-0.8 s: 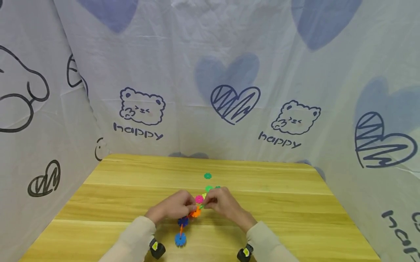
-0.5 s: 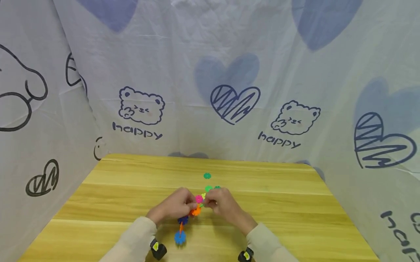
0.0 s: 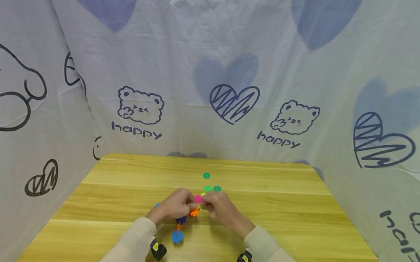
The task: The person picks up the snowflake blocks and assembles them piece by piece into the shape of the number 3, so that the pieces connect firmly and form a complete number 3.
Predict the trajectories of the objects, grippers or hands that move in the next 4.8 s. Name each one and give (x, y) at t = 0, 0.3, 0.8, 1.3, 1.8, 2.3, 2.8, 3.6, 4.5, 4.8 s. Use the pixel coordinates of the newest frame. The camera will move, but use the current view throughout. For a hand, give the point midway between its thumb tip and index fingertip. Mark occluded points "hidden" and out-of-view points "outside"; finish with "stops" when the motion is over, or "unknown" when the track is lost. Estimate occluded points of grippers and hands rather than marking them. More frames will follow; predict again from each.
multicolored snowflake block assembly: (181, 221) (183, 217) (183, 217) (183, 218) (182, 219) (181, 219) (180, 217) (167, 222) (183, 214) (183, 212)
light green snowflake block: (199, 207) (201, 202) (199, 199) (196, 196) (197, 200) (199, 202) (199, 202) hidden (200, 198) (200, 195)
blue snowflake block: hidden (205, 204) (206, 201) (206, 204) (209, 196) (208, 195) (205, 190) hidden hidden (206, 188)
left hand: (194, 205) (194, 202) (194, 194) (194, 191) (195, 196) (194, 201) (193, 200) (182, 205) (192, 194) (192, 192)

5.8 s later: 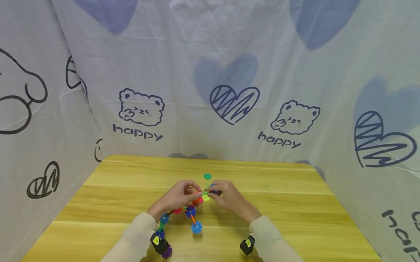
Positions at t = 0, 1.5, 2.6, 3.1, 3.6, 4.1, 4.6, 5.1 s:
blue snowflake block: (213, 186) (212, 190) (210, 192) (206, 194) (203, 195) (205, 195) (206, 192) (204, 187)
right hand: (205, 189) (207, 188) (208, 192) (212, 187) (217, 187) (215, 191) (217, 192) (213, 186)

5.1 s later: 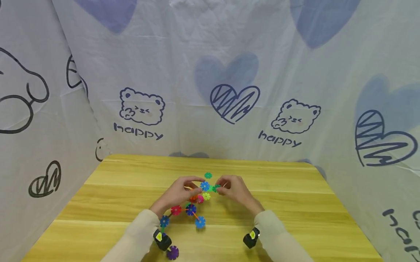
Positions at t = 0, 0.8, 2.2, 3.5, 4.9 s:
multicolored snowflake block assembly: (191, 210) (193, 209) (193, 216) (194, 218) (176, 214)
blue snowflake block: (205, 186) (205, 185) (207, 190) (199, 189) (180, 185)
dark green snowflake block: (216, 188) (213, 185) (215, 192) (207, 186) (188, 184)
left hand: (203, 183) (203, 182) (204, 187) (201, 188) (188, 183)
right hand: (214, 185) (211, 183) (213, 189) (206, 187) (192, 205)

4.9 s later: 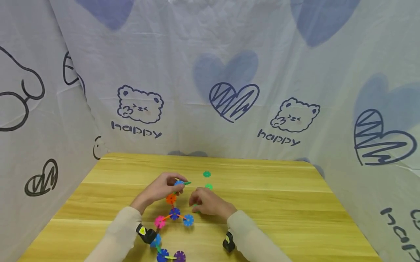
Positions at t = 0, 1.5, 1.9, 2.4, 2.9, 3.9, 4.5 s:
multicolored snowflake block assembly: (175, 213) (186, 215) (186, 215) (185, 218) (185, 222) (185, 222) (183, 219)
light green snowflake block: hidden (186, 193) (186, 193) (186, 196) (184, 199) (183, 200) (176, 199)
blue snowflake block: (179, 184) (190, 185) (190, 185) (190, 188) (188, 194) (187, 195) (178, 192)
dark green snowflake block: (186, 183) (197, 183) (197, 183) hidden hidden hidden hidden
light green snowflake block: hidden (205, 183) (205, 183) (203, 184) (200, 187) (199, 188) (189, 181)
left hand: (186, 182) (195, 180) (195, 181) (196, 183) (194, 186) (195, 186) (189, 177)
right hand: (191, 204) (202, 176) (201, 176) (201, 179) (198, 181) (197, 181) (196, 190)

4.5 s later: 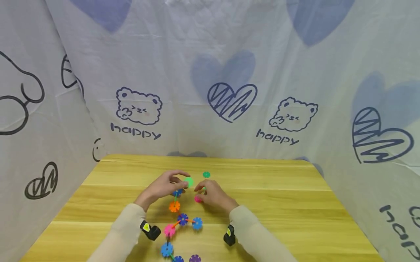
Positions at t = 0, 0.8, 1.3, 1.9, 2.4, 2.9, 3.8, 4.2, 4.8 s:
multicolored snowflake block assembly: (182, 220) (187, 219) (193, 217) (195, 219) stops
light green snowflake block: (176, 199) (179, 199) (184, 197) (186, 199) (185, 203) (182, 203) stops
blue snowflake block: (177, 192) (181, 192) (185, 191) (187, 193) (184, 195) (181, 195) stops
pink snowflake block: (198, 199) (206, 184) (204, 179) (204, 181) (201, 181) (198, 182) stops
yellow snowflake block: (205, 196) (205, 196) (205, 196) (205, 196) (205, 196) (205, 196) (206, 195) (206, 185) (205, 183)
right hand: (195, 190) (202, 182) (202, 178) (201, 179) (199, 180) (203, 188) (203, 189) (203, 180) (201, 177)

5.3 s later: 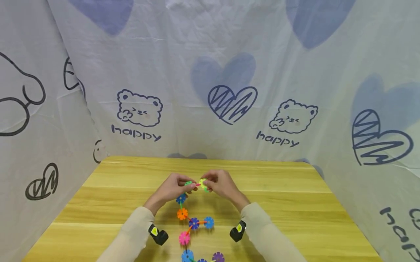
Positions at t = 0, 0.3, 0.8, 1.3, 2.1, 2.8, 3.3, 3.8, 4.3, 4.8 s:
blue snowflake block: (181, 198) (182, 198) (182, 202) (177, 205) (177, 206) (177, 206) (178, 206) (178, 206) (179, 205) (180, 204)
light green snowflake block: (189, 184) (190, 183) (189, 187) (185, 191) (185, 192) (185, 192) (186, 193) (186, 193) (187, 192) (188, 191)
light green snowflake block: (207, 189) (207, 189) (207, 189) (207, 189) (214, 193) (211, 195) (214, 195) (214, 188) (209, 189) (207, 188)
right hand: (201, 179) (202, 178) (201, 179) (206, 185) (209, 188) (207, 193) (210, 191) (212, 184) (210, 187) (208, 187)

